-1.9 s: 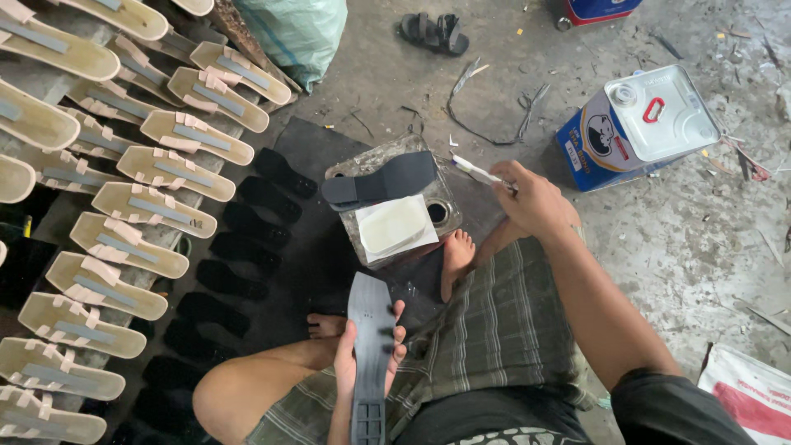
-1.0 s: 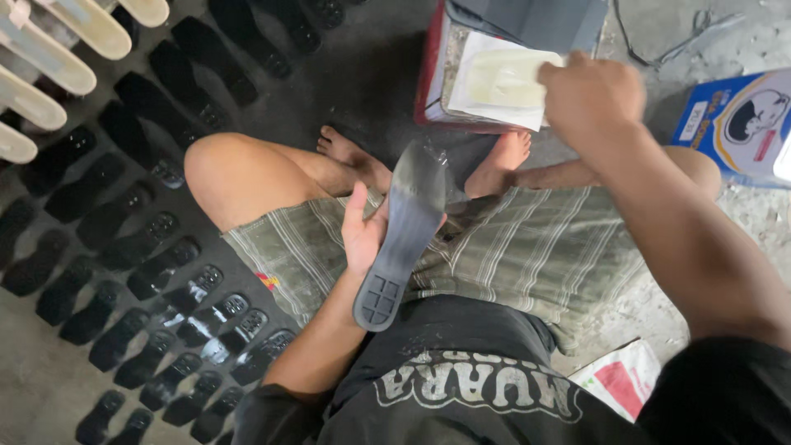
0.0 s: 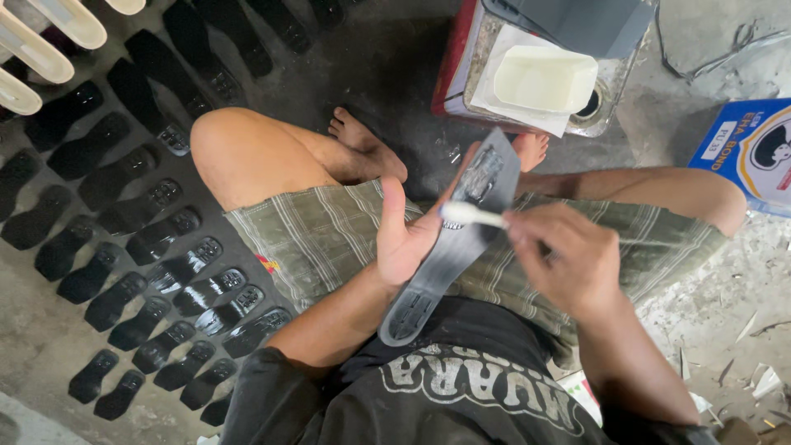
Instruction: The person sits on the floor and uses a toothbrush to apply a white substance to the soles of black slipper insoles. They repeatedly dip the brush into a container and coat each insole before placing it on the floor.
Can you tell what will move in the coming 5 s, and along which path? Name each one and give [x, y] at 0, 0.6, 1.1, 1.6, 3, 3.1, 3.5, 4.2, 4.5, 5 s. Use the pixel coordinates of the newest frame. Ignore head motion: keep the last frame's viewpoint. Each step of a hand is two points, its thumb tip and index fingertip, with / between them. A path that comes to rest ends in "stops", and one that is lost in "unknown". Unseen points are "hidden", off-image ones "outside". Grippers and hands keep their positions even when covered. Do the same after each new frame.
white toothbrush: [494, 221] [511, 206] [532, 204] [519, 216] [489, 239] [504, 214] [500, 218] [478, 251] [539, 184] [577, 96]
black slipper sole: [452, 237] [444, 233] [428, 228] [431, 225] [456, 196] [468, 204] [463, 185] [446, 188] [450, 194] [429, 163]
left hand: [380, 173]/[488, 153] [357, 174]/[469, 178] [331, 176]/[453, 173] [327, 176]/[450, 157] [357, 174]/[474, 162] [365, 179]/[482, 172] [352, 189]/[468, 160] [333, 179]/[462, 165] [332, 177]/[459, 166] [339, 167]/[423, 149]
right hand: [519, 218]/[518, 212] [531, 219]/[533, 214] [544, 214]/[545, 203] [538, 221]/[539, 217] [506, 232]/[511, 228] [522, 224]/[522, 212] [515, 220]/[520, 212] [506, 245]/[513, 246] [553, 194]/[563, 196] [587, 113]/[587, 105]

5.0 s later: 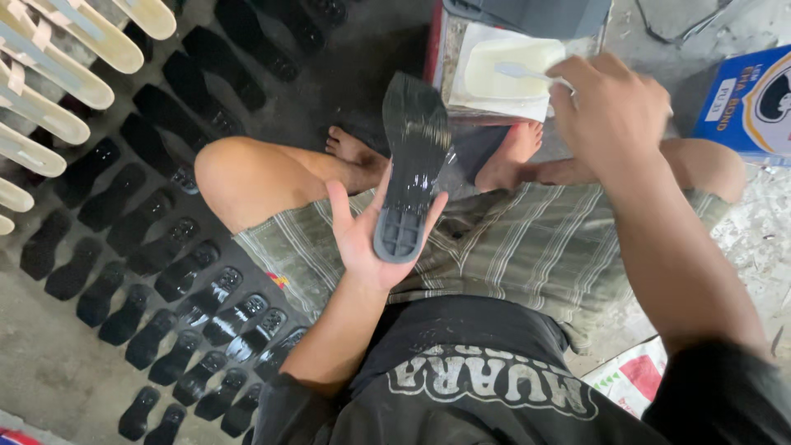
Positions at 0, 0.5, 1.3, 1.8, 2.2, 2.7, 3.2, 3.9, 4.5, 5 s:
white toothbrush: [548, 78] [576, 85] [482, 238] [489, 245] [506, 210] [507, 245] [485, 230] [751, 149] [714, 190] hidden
black slipper sole: [410, 167] [391, 161] [433, 133] [452, 149] [466, 160] [440, 157] [454, 162] [340, 75] outside outside
left hand: [325, 184]/[403, 154] [310, 187]/[386, 145] [348, 182]/[435, 122] [355, 174]/[451, 128] [344, 185]/[453, 135] [319, 189]/[425, 125] [329, 209]/[446, 141] [281, 91]/[331, 62] outside outside
right hand: [560, 93]/[559, 85] [602, 103]/[606, 97] [491, 231]/[497, 228] [499, 241]/[502, 236] [521, 218]/[523, 211] [516, 247]/[525, 246] [500, 229]/[504, 226] [706, 150]/[710, 163] [693, 172]/[691, 192] unknown

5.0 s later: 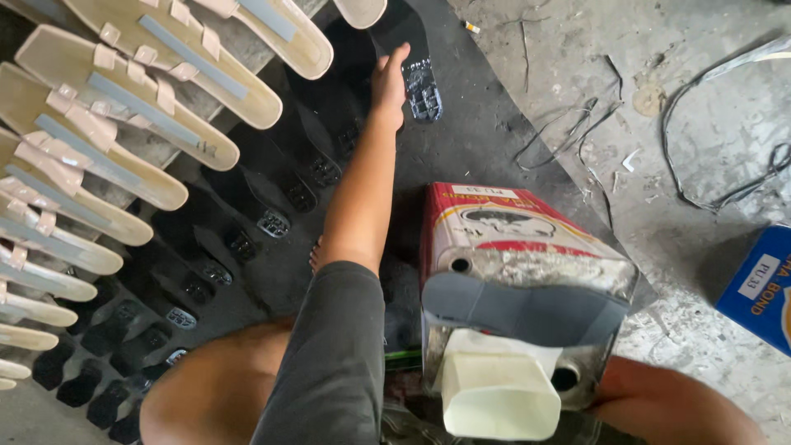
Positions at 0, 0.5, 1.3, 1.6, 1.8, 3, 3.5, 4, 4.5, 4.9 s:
white toothbrush: hidden hidden [729, 366] [669, 346] [719, 370] [736, 329] [685, 438] [611, 415] outside outside
black slipper sole: [524, 309] [524, 309] [524, 309] [518, 300] [565, 306] outside outside outside outside outside
red metal glue can: [522, 303] [522, 303] [515, 308] [514, 300] [549, 308] [553, 420] stops
white plastic glue tub: [501, 394] [501, 394] [501, 394] [493, 375] [530, 373] outside stops
white paper sheet: [501, 361] [501, 361] [501, 361] [489, 341] [520, 344] [547, 423] stops
left hand: [411, 23]/[414, 46] [424, 98]/[424, 82] [425, 319]/[432, 283] [440, 312]/[436, 271] [473, 312]/[471, 271] outside outside outside outside outside

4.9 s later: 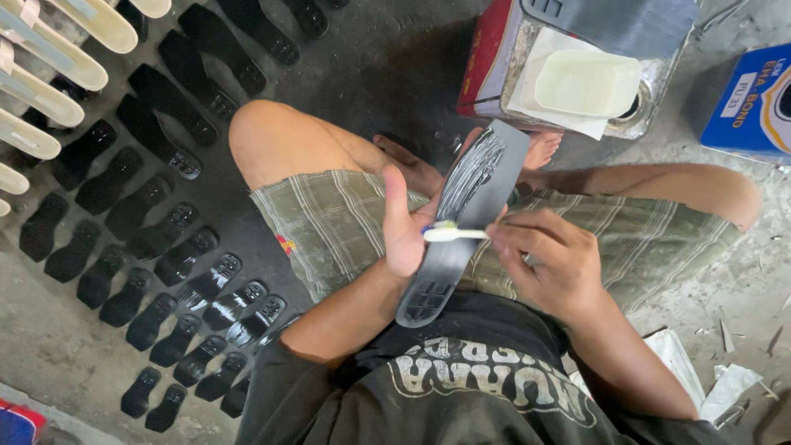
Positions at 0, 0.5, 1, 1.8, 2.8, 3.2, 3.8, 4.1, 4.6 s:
white toothbrush: [480, 234] [497, 218] [502, 214] [493, 256] [612, 166] [529, 182] [527, 199] [506, 248] [537, 205]
black slipper sole: [461, 222] [443, 220] [435, 220] [431, 211] [457, 169] [484, 175] [497, 183] [489, 168] [491, 187]
left hand: [380, 169]/[483, 152] [352, 172]/[468, 172] [332, 174]/[455, 176] [332, 172]/[443, 175] [375, 127]/[466, 104] [370, 148]/[482, 118] [382, 170]/[494, 124] [372, 166]/[482, 108] [355, 158]/[481, 132]
right hand: [506, 230]/[503, 220] [514, 225]/[529, 234] [531, 223]/[529, 218] [525, 256]/[523, 251] [624, 177]/[624, 158] [542, 196]/[546, 188] [543, 206]/[551, 200] [523, 242]/[529, 237] [553, 213]/[558, 208]

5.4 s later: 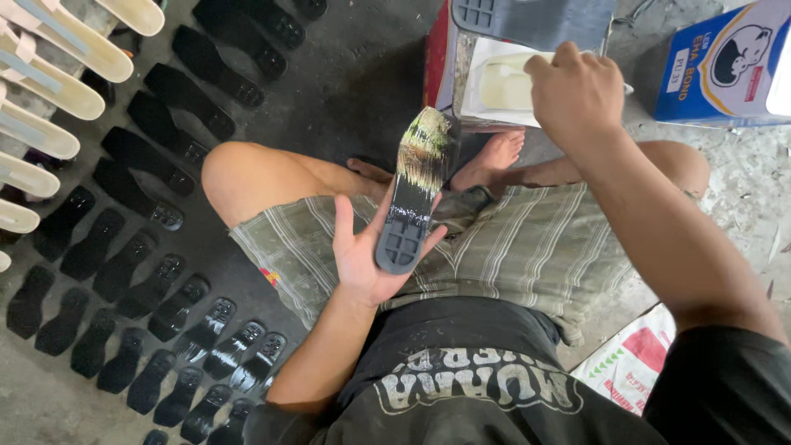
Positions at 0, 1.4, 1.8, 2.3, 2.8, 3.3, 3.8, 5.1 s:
white toothbrush: [544, 72] [493, 192] [490, 202] [512, 249] [498, 265] [484, 262] [573, 192] [701, 133]
black slipper sole: [415, 189] [473, 130] [475, 134] [470, 146] [440, 139] [445, 146] [375, 118] [351, 50]
left hand: [333, 198]/[405, 174] [358, 180]/[441, 124] [358, 179]/[441, 131] [336, 175]/[433, 137] [309, 176]/[416, 110] [316, 187]/[424, 119] [264, 112]/[353, 56] outside
right hand: [544, 83]/[544, 81] [506, 197]/[511, 194] [499, 203]/[504, 200] [524, 234]/[519, 231] [511, 251]/[516, 244] [500, 249]/[497, 240] [584, 201]/[591, 199] [701, 153]/[701, 150]

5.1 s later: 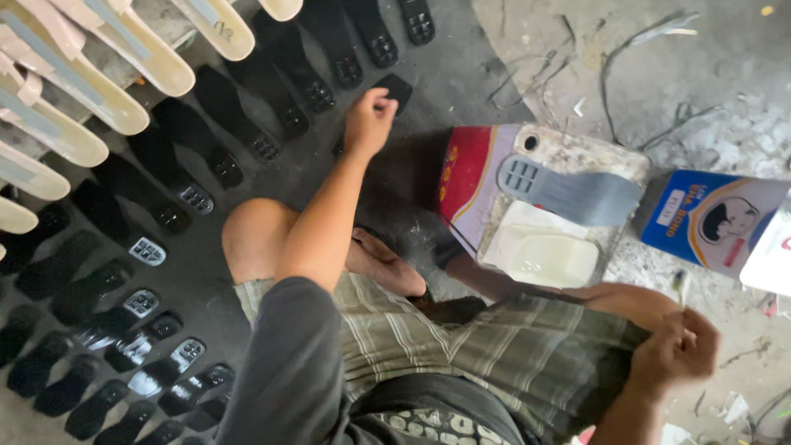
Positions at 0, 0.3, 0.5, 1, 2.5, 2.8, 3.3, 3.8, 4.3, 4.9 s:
white toothbrush: [682, 303] [673, 284] [671, 289] [682, 309] [560, 394] [582, 398] [570, 399] [550, 215] [596, 313] [476, 375]
black slipper sole: [569, 192] [570, 189] [571, 179] [565, 213] [466, 373] [497, 374] [442, 377] [373, 395] [404, 365] [435, 421]
left hand: [404, 94]/[392, 82] [512, 157]/[498, 145] [516, 145]/[511, 137] [474, 279]/[494, 212] [446, 332]/[453, 363] [468, 336]/[464, 372] [395, 329]/[447, 323] [352, 348]/[400, 325] [340, 305]/[422, 298] [371, 366]/[480, 334]
right hand: [679, 321]/[679, 318] [673, 304]/[676, 297] [672, 306]/[675, 301] [679, 323]/[679, 318] [561, 401]/[574, 405] [577, 398]/[585, 399] [568, 411]/[587, 417] [555, 237]/[552, 228] [610, 328]/[607, 311] [490, 379]/[495, 382]

